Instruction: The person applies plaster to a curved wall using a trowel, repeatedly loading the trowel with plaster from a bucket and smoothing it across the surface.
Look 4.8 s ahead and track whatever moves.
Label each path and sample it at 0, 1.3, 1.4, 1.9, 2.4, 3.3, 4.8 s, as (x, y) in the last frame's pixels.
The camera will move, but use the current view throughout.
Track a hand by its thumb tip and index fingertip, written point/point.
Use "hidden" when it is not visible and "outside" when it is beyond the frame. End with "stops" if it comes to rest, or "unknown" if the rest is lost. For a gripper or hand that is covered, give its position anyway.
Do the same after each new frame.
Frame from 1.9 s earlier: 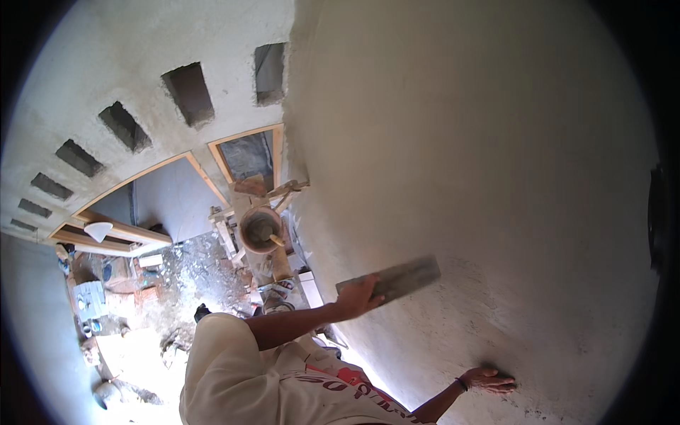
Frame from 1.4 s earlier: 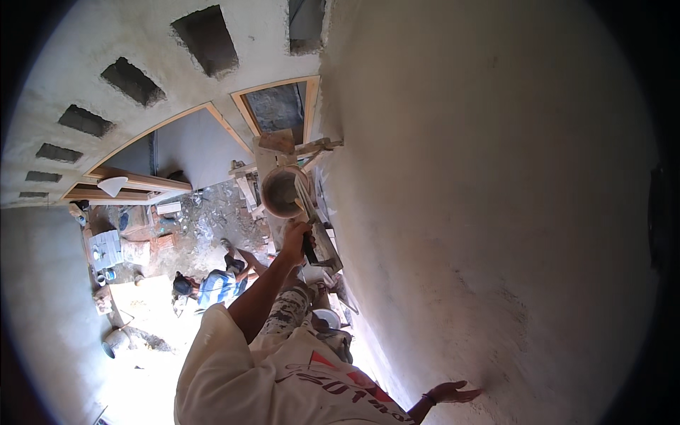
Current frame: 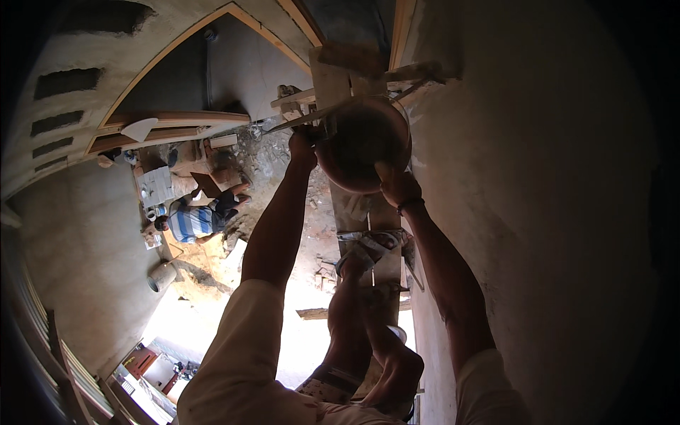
long flat steel plastering trowel: (312, 118) (352, 123) (351, 123) (363, 124) (356, 115) (293, 126) (356, 168)
small wooden-handled scooping trowel: (379, 163) (404, 157) (405, 155) (408, 165) (402, 175) (374, 171) (362, 189)
round reddish plaster bucket: (363, 145) (388, 160) (389, 161) (394, 161) (391, 160) (360, 149) (360, 149)
left hand: (299, 122)/(311, 127) (349, 128)/(352, 131) (346, 125)/(351, 129) (360, 123)/(364, 132) (351, 121)/(356, 129) (292, 130)/(299, 134) (376, 179)/(365, 162)
right hand: (384, 185)/(392, 168) (414, 169)/(416, 167) (416, 169)/(419, 170) (438, 182)/(426, 164) (422, 193)/(416, 175) (393, 189)/(387, 172) (388, 231)/(386, 207)

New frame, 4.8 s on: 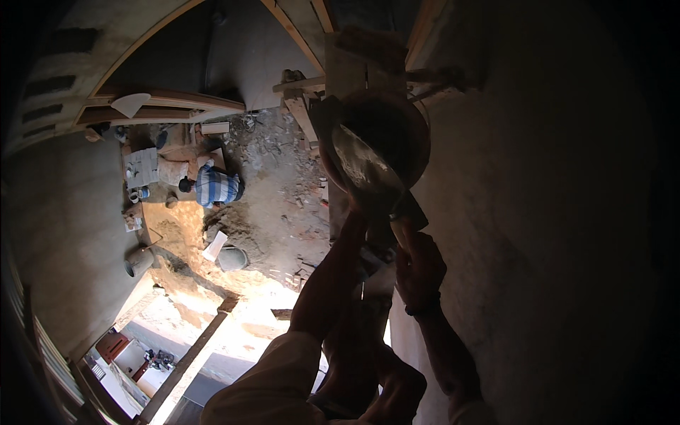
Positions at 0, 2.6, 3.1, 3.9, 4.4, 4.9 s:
long flat steel plastering trowel: (367, 170) (486, 257) (557, 361) hidden hidden hidden
small wooden-handled scooping trowel: (387, 197) (389, 167) stops
left hand: (387, 185)/(378, 165) (485, 253)/(486, 255) (556, 360)/(546, 361) unknown

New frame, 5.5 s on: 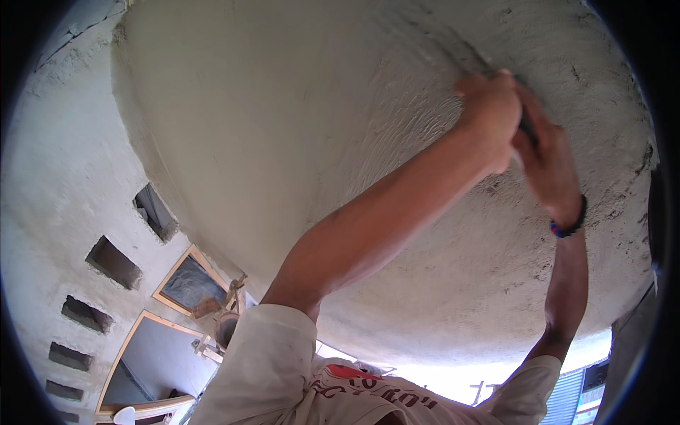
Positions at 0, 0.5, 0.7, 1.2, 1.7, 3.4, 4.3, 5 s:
long flat steel plastering trowel: (467, 62) (557, 213) (396, 244) (322, 317) (310, 308) (529, 53) (378, 222) outside
left hand: (505, 78)/(498, 95) (279, 117)/(285, 105) (249, 191)/(250, 187) (247, 324)/(246, 322) (240, 355)/(238, 353) (283, 265)/(284, 264) (290, 280)/(291, 280) (282, 268)/(283, 268)
right hand: (513, 128)/(512, 88) (559, 249)/(552, 241) (381, 296)/(384, 288) (319, 329)/(323, 328) (308, 313)/(311, 310) (539, 71)/(552, 97) (372, 250)/(383, 238) (536, 10)/(554, 41)

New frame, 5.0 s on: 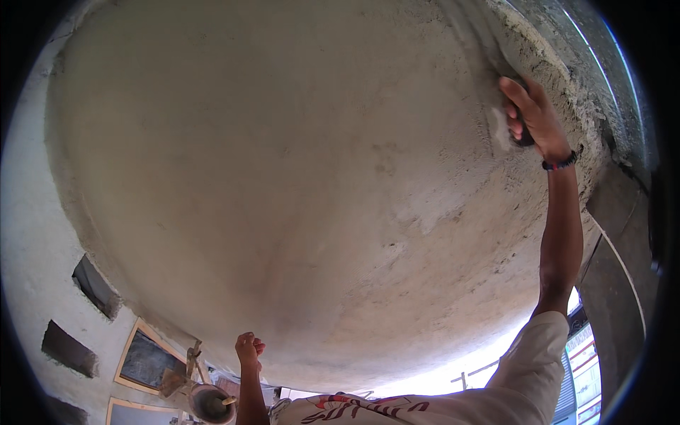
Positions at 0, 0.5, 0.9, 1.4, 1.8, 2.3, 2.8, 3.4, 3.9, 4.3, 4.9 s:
long flat steel plastering trowel: (494, 66) (494, 104) (295, 262) (333, 315) (335, 75) (460, 59) (352, 283) (336, 246) (306, 153) (346, 319) (332, 342)
left hand: (250, 335)/(251, 334) (247, 343)/(248, 342) (263, 349)/(264, 348) (244, 377)/(244, 376) (270, 336)/(270, 336) (265, 361)/(266, 360) (274, 351)/(274, 350) (274, 346)/(274, 346) (281, 354)/(281, 354) (315, 377)/(311, 374) (370, 385)/(369, 378)
right hand: (503, 80)/(508, 100) (513, 113)/(516, 106) (295, 277)/(294, 256) (348, 319)/(350, 303) (364, 108)/(376, 88) (470, 62)/(474, 53) (352, 294)/(354, 276) (337, 241)/(339, 219) (337, 163)/(344, 133) (359, 327)/(355, 313) unknown

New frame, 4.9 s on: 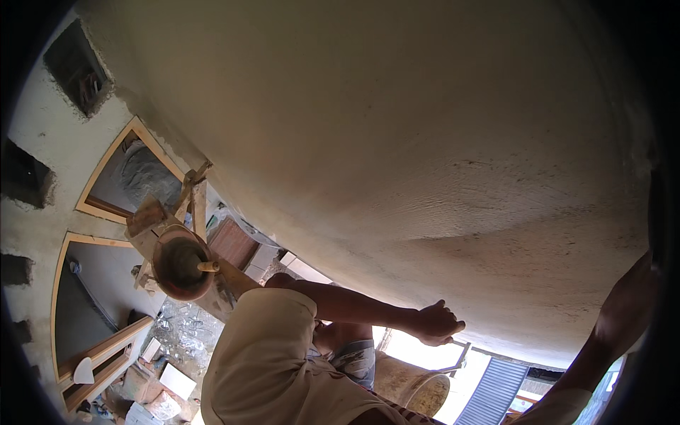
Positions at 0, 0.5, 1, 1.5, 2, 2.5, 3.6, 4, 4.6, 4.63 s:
long flat steel plastering trowel: (470, 250) (402, 257) (443, 205) (361, 263) (374, 184) (321, 232) (369, 262) (587, 258) (349, 252) (341, 247)
left hand: (443, 341)/(447, 329) (416, 341)/(426, 331) (399, 338)/(403, 330) (360, 326)/(365, 319) (347, 320)/(356, 309) (326, 308)/(333, 298) (308, 278)/(320, 271) (327, 281)/(338, 274) (306, 281)/(312, 276) (304, 282)/(309, 277)

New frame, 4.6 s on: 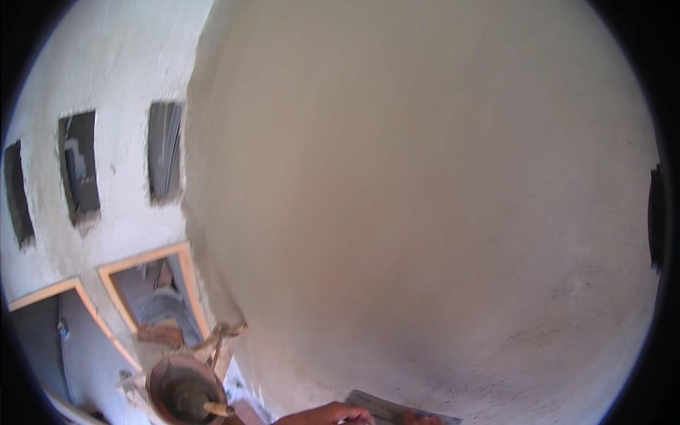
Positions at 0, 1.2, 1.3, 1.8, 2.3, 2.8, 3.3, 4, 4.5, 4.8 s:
long flat steel plastering trowel: (404, 411) (136, 340) (117, 347) (137, 375) (152, 365) (162, 361) (168, 361) (186, 359) (173, 354) (147, 356)
small wooden-handled scooping trowel: (205, 407) (205, 407) (205, 407) (215, 401) (223, 398) (233, 398) (237, 399) (248, 398) (240, 413) (227, 411)
round reddish plaster bucket: (186, 392) (186, 392) (186, 392) (186, 392) (207, 394) (209, 395) (214, 391) (219, 388) (213, 383) (198, 377)
left hand: outside (121, 350)/(136, 351) (106, 355)/(119, 354) (132, 377)/(139, 380) (150, 365)/(154, 371) (157, 366)/(159, 370) (168, 365)/(170, 367) (187, 361)/(187, 364) (171, 356)/(173, 363) (146, 358)/(154, 364)
right hand: outside/(407, 414) (272, 381)/(266, 366) (249, 390)/(243, 373) (223, 402)/(224, 401) (231, 402)/(230, 397) (248, 402)/(243, 397) (252, 407)/(245, 399) (259, 399)/(254, 396) (250, 417)/(244, 413) (238, 415)/(232, 411)

